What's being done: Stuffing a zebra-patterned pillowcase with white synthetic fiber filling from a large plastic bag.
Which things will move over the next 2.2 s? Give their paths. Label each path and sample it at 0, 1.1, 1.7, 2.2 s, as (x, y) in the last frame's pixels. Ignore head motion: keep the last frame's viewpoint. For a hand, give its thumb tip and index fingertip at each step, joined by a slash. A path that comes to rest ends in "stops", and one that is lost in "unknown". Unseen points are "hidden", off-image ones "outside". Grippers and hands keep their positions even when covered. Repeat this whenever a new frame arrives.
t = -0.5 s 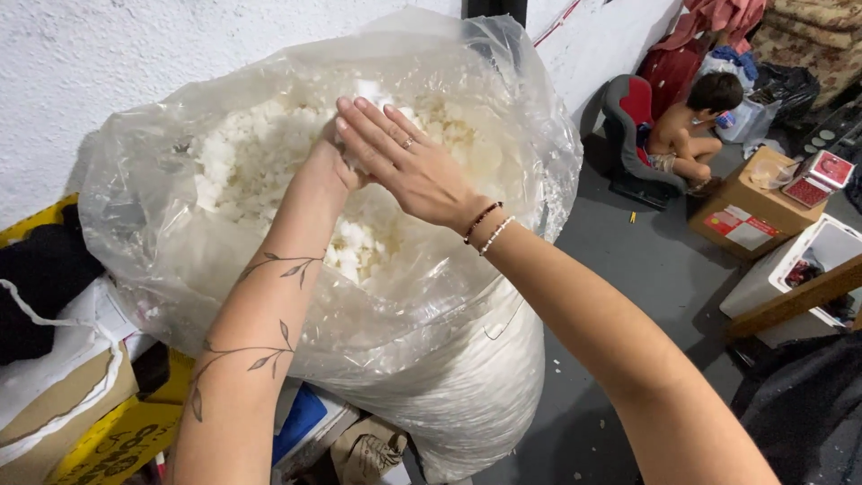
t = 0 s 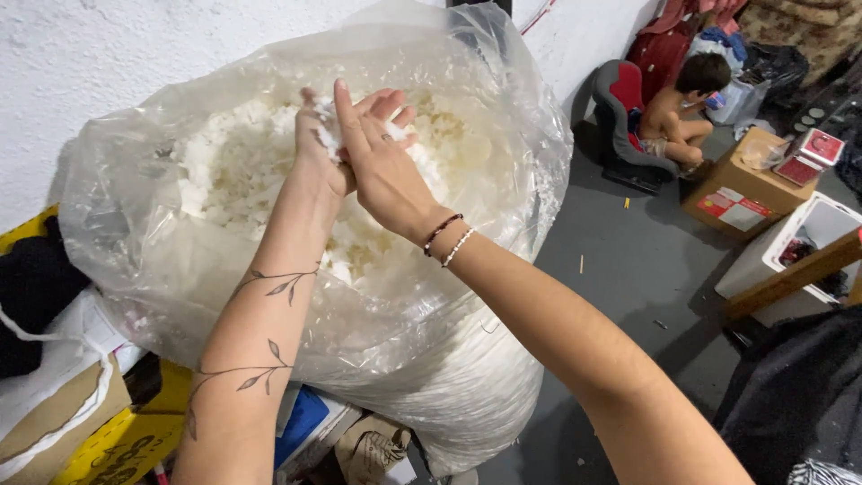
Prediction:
left hand: (308, 86)/(392, 87) (329, 70)/(410, 96) (294, 82)/(398, 110) (328, 79)/(397, 126)
right hand: (349, 154)/(339, 86) (359, 167)/(311, 147) (366, 154)/(329, 125) (382, 149)/(362, 127)

